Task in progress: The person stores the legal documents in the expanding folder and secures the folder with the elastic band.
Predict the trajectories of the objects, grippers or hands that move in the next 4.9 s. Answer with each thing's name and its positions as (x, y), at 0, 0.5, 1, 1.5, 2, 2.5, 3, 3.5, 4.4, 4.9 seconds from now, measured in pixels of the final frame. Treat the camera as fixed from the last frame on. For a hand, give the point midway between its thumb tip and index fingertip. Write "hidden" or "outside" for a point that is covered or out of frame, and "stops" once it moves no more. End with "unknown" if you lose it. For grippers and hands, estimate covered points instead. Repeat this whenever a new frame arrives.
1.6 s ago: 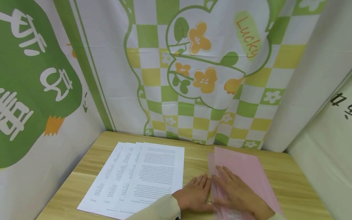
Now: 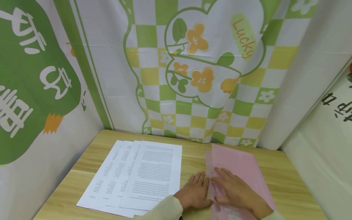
right hand: (216, 187) (218, 186) (217, 178) (232, 180) (239, 177) (243, 177) (244, 177) (247, 176) stops

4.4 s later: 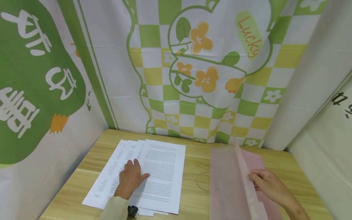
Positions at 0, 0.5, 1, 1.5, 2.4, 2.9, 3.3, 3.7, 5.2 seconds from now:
white printed document: (157, 174) (156, 174) (157, 174) (157, 174) (158, 174) (158, 174) (158, 173) (157, 174) (166, 174)

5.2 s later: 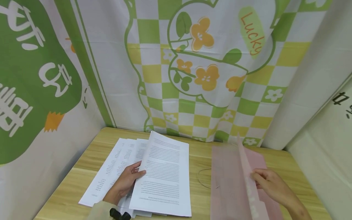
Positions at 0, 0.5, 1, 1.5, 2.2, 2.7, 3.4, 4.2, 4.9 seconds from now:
white printed document: (164, 174) (175, 175) (181, 176) (184, 175) (190, 176) (196, 175) (204, 177) (211, 181) (214, 181)
left hand: (149, 164) (160, 164) (168, 162) (171, 159) (177, 158) (182, 158) (188, 161) (195, 169) (196, 169)

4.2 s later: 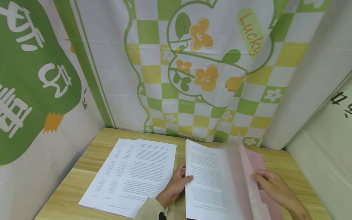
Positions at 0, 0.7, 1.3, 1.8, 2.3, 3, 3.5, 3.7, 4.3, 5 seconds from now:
white printed document: (211, 181) (213, 181) (217, 181) (221, 182) (226, 182) (229, 184) (232, 184) stops
left hand: (194, 169) (196, 170) (196, 171) (200, 172) (206, 172) (210, 174) (214, 176) (215, 177) (217, 178) (219, 180)

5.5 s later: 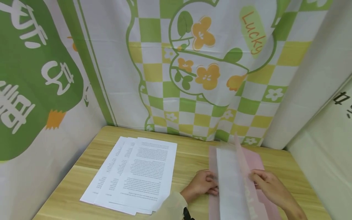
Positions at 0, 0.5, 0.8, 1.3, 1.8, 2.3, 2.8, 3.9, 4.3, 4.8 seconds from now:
left hand: (219, 181) (206, 174) (182, 165) (144, 165) (137, 168) (135, 168) (135, 169) (136, 167) stops

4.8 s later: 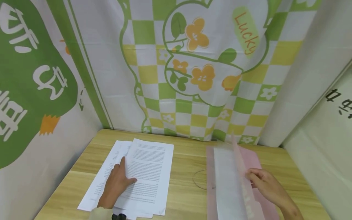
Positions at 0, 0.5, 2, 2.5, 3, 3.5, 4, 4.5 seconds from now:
white printed document: (146, 174) (145, 174) (152, 172) (164, 170) (177, 172) (184, 172) (189, 172) (189, 171)
left hand: (132, 168) (127, 166) (134, 169) (144, 166) (158, 165) (165, 165) (170, 164) (169, 163)

